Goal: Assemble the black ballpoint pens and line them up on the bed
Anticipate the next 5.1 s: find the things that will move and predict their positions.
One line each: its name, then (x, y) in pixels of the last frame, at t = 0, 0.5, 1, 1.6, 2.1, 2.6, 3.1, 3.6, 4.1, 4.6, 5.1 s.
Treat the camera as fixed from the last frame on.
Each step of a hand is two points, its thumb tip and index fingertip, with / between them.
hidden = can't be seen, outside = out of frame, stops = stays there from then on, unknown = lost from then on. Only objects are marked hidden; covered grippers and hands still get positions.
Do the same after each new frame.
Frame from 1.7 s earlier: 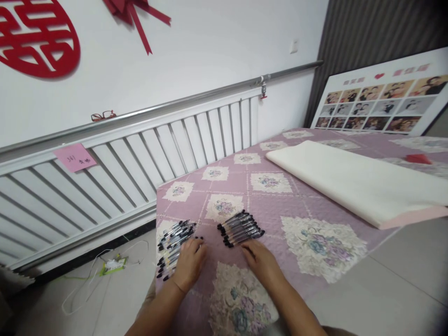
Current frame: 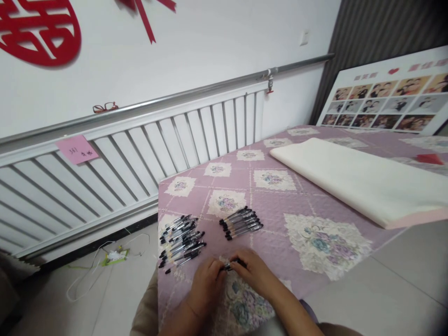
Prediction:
clear and black pen cap: (232, 262) (253, 248) (234, 253) (234, 253) (234, 253) (234, 253) (234, 253) (234, 253) (234, 253) (239, 257) hidden
left hand: (221, 271)/(226, 270) (221, 271)/(229, 264) (221, 271)/(228, 265) (220, 272)/(227, 266) (221, 271)/(227, 266) (221, 271)/(227, 266) (221, 272)/(228, 267) (221, 270)/(227, 266) (221, 272)/(227, 262) (237, 264)/(240, 248) (225, 262)/(226, 259)
right hand: (230, 262)/(230, 267) (249, 248)/(246, 246) (236, 254)/(241, 264) (232, 262)/(235, 267) (232, 263)/(233, 266) (233, 264)/(233, 265) (234, 262)/(234, 265) (246, 250)/(242, 250) (242, 250)/(235, 247) stops

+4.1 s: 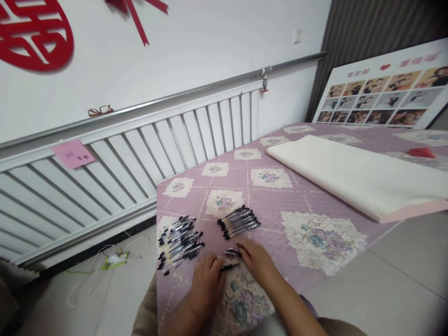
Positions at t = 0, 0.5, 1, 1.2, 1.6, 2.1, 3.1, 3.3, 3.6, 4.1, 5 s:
black ballpoint pen: (220, 270) (218, 264) (208, 267) (195, 268) (181, 257) (182, 257) (184, 264) (184, 264) (184, 264) (184, 264) hidden
black ballpoint pen: hidden hidden (243, 231) (243, 231) (243, 231) (243, 231) (240, 247) (230, 258) (222, 265) stops
clear and black pen cap: hidden hidden hidden hidden hidden hidden (251, 243) (242, 250) (234, 258) (230, 262) (230, 262)
left hand: (220, 271)/(225, 261) (235, 263)/(238, 247) (223, 261)/(224, 259) (211, 260)/(213, 258) (197, 251)/(199, 243) (200, 251)/(202, 244) (229, 253)/(231, 253) (220, 265)/(224, 266) (220, 270)/(225, 267) stops
right hand: (239, 249)/(232, 246) (241, 246)/(234, 244) (241, 247)/(235, 247) (240, 248)/(235, 247) (241, 247)/(236, 247) (242, 247)/(237, 247) (259, 234)/(254, 233) (248, 242)/(245, 244) (236, 251)/(235, 258) (232, 258)/(230, 263) (234, 262)/(231, 264)

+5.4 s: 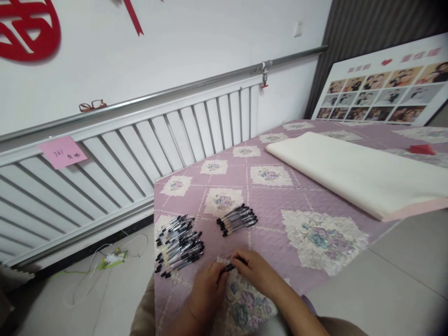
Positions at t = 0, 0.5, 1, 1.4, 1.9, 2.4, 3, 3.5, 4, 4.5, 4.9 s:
left hand: (223, 272)/(228, 270) (223, 273)/(227, 270) (223, 273)/(228, 270) (223, 273)/(229, 270) (225, 274)/(229, 272) (225, 275)/(230, 271) (226, 274)/(232, 272) (229, 277)/(233, 272) (229, 275)/(234, 267) (203, 293)/(204, 294) (200, 294)/(201, 292)
right hand: (232, 259)/(232, 267) (233, 263)/(231, 268) (231, 264)/(229, 269) (230, 264)/(228, 261) (236, 269)/(231, 268) (230, 262)/(230, 271) (233, 266)/(229, 268) (233, 270)/(230, 273) (233, 268)/(230, 270) (203, 292)/(206, 301) (198, 290)/(203, 299)

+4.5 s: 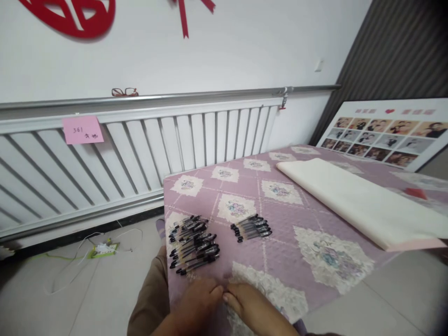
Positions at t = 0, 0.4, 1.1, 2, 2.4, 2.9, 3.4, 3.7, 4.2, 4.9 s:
small silver pen tip: hidden hidden hidden hidden (216, 280) (218, 281) (217, 282) (220, 280) (225, 278) (231, 275)
left hand: (219, 297)/(219, 298) (217, 297)/(217, 295) (204, 283)/(209, 281) (204, 284)/(207, 283) (203, 283)/(206, 281) (204, 284)/(206, 283) (204, 284)/(207, 283) (204, 283)/(206, 283) (204, 283)/(206, 283) (201, 281)/(205, 278)
right hand: (225, 295)/(226, 304) (220, 293)/(222, 302) (230, 265)/(232, 251) (215, 276)/(219, 289) (217, 277)/(218, 281) (217, 282)/(216, 278) (217, 282)/(217, 282) (215, 277)/(219, 288) (216, 277)/(219, 287) (230, 269)/(228, 269)

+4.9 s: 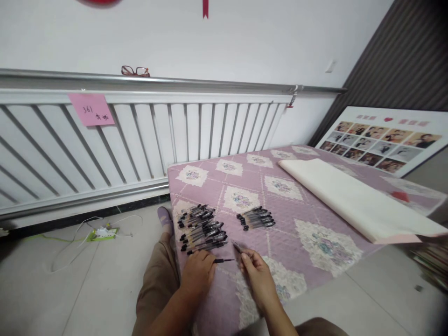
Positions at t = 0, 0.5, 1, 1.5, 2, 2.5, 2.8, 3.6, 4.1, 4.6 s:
black ballpoint pen: (212, 261) (213, 264) (212, 264) (212, 254) (207, 246) hidden hidden hidden hidden hidden
black ballpoint pen: hidden hidden (260, 226) (260, 226) (260, 226) (262, 231) (261, 244) (234, 270) (231, 274) (229, 267)
clear and black pen cap: hidden hidden hidden hidden hidden hidden (276, 245) (245, 262) (240, 265) (239, 264)
small silver pen tip: (241, 259) (229, 259) (224, 249) hidden hidden hidden hidden hidden hidden hidden
left hand: (213, 263)/(216, 261) (215, 266)/(217, 264) (214, 265)/(215, 263) (215, 256)/(216, 256) (213, 249)/(215, 245) (214, 251)/(218, 246) (214, 251)/(220, 248) (226, 275)/(226, 271) (230, 276)/(230, 272) (226, 267)/(231, 267)
right hand: (241, 253)/(238, 253) (229, 258)/(227, 257) (236, 251)/(233, 243) (242, 255)/(237, 247) (239, 250)/(234, 239) (251, 235)/(253, 226) (251, 245)/(251, 241) (250, 263)/(245, 254) (247, 262)/(243, 256) (244, 257)/(242, 264)

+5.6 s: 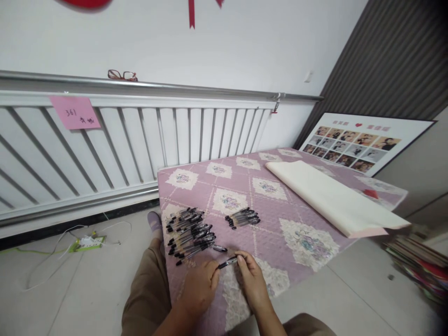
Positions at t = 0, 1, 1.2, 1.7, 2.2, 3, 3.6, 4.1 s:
clear and black pen cap: (232, 260) (221, 261) stops
right hand: (239, 256)/(235, 254) (228, 261)/(231, 274) (224, 263)/(230, 278) (223, 265)/(224, 272) (224, 263)/(226, 273) (225, 266)/(223, 263) (226, 264)/(225, 263) (224, 262)/(219, 264)

